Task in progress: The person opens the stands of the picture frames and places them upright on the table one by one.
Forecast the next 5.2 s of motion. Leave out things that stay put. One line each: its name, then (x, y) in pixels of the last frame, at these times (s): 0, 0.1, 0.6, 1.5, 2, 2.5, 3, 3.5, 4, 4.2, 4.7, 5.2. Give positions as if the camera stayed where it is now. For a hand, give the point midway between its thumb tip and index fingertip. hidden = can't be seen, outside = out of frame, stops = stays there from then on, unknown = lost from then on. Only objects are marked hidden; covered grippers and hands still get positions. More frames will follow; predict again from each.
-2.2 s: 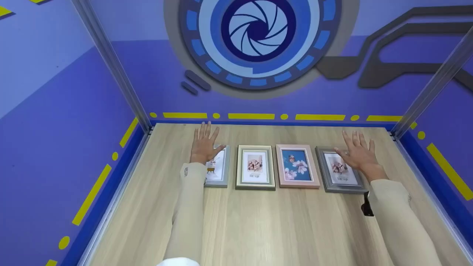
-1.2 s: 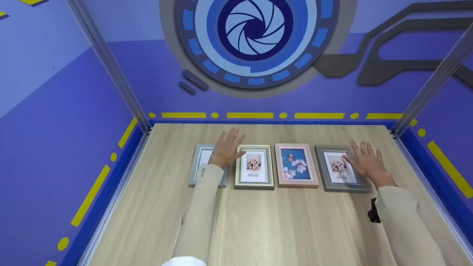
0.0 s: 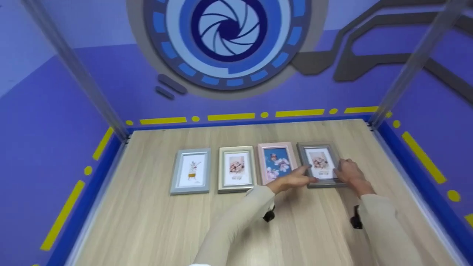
silver-gray picture frame: (321, 164) (322, 164) (322, 164) (327, 166) (329, 159) (310, 159) (289, 161) (267, 165) (261, 161) (260, 160) (266, 158) (272, 159)
left hand: (317, 174) (317, 175) (318, 177) (323, 179) (310, 170) (301, 173) (281, 181) (256, 181) (253, 173) (255, 172) (267, 172) (271, 172)
right hand: (339, 169) (339, 170) (341, 170) (344, 167) (349, 159) (331, 156) (310, 157) (288, 165) (277, 166) (274, 169) (271, 173) (271, 174)

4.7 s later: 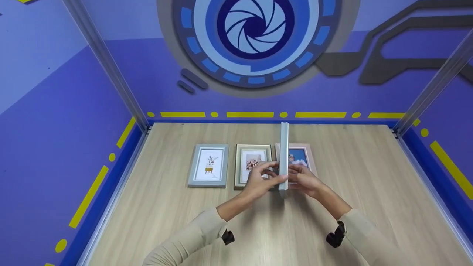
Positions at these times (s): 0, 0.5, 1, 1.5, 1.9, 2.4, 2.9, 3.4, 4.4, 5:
silver-gray picture frame: (284, 158) (290, 160) (291, 161) (292, 160) (292, 160) (298, 163) (298, 163) (293, 162) (301, 159) (328, 155)
left hand: (285, 173) (288, 173) (290, 177) (289, 179) (288, 180) (277, 172) (270, 167) (277, 167) (282, 171) (307, 169)
right hand: (287, 173) (287, 175) (287, 173) (290, 175) (291, 174) (294, 173) (298, 178) (303, 173) (323, 162) (350, 160)

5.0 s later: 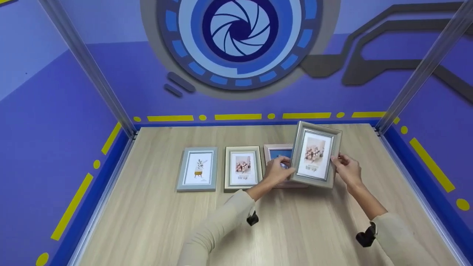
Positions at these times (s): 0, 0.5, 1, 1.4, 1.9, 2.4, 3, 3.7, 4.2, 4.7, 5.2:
silver-gray picture frame: (315, 154) (328, 154) (337, 150) (341, 155) (342, 159) stops
left hand: (295, 168) (305, 165) (313, 165) (320, 172) (323, 177) (324, 178) (301, 174) (278, 176) (279, 178) (282, 180) (274, 176)
right hand: (336, 158) (350, 157) (360, 155) (364, 160) (366, 163) (368, 165) (366, 189) (312, 182) (300, 171) (300, 172) (306, 175)

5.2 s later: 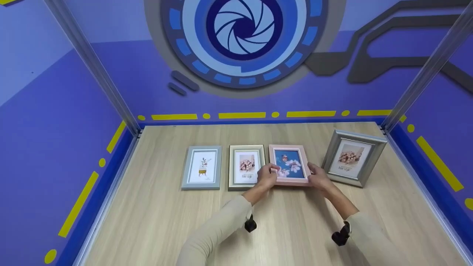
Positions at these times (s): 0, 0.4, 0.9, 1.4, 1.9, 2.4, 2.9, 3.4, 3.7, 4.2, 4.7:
left hand: (279, 175) (274, 173) (271, 171) (268, 180) (264, 183) (275, 178) (285, 180) (284, 181) (289, 189) (286, 186) (280, 183)
right hand: (311, 174) (312, 172) (313, 169) (306, 172) (298, 178) (293, 179) (290, 182) stops

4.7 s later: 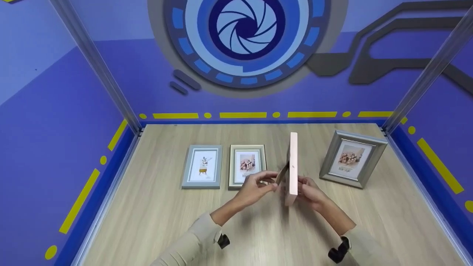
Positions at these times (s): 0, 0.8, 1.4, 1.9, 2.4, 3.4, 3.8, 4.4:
pink picture frame: (293, 167) (294, 167) (289, 168) (290, 164) (290, 157) (295, 153) stops
left hand: (280, 182) (270, 176) (279, 178) (274, 176) (271, 169) (276, 166) (279, 166) (280, 165)
right hand: (292, 184) (296, 183) (299, 179) (305, 172) (311, 164) (316, 162) stops

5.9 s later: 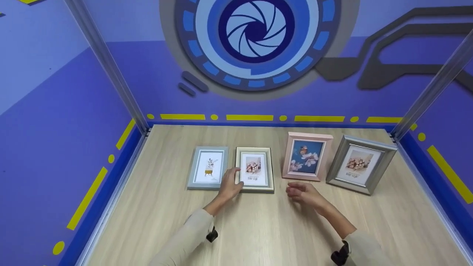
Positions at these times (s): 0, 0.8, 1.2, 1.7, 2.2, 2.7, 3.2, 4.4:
pale gold picture frame: (254, 169) (254, 169) (254, 169) (255, 170) (254, 171) (255, 171) (259, 173) (276, 169)
left hand: (244, 178) (241, 183) (244, 182) (241, 180) (239, 182) (242, 184) (254, 186) (273, 183)
right hand: (292, 190) (276, 188) (272, 188) (278, 185) (278, 186) (275, 187) (272, 190) (277, 190)

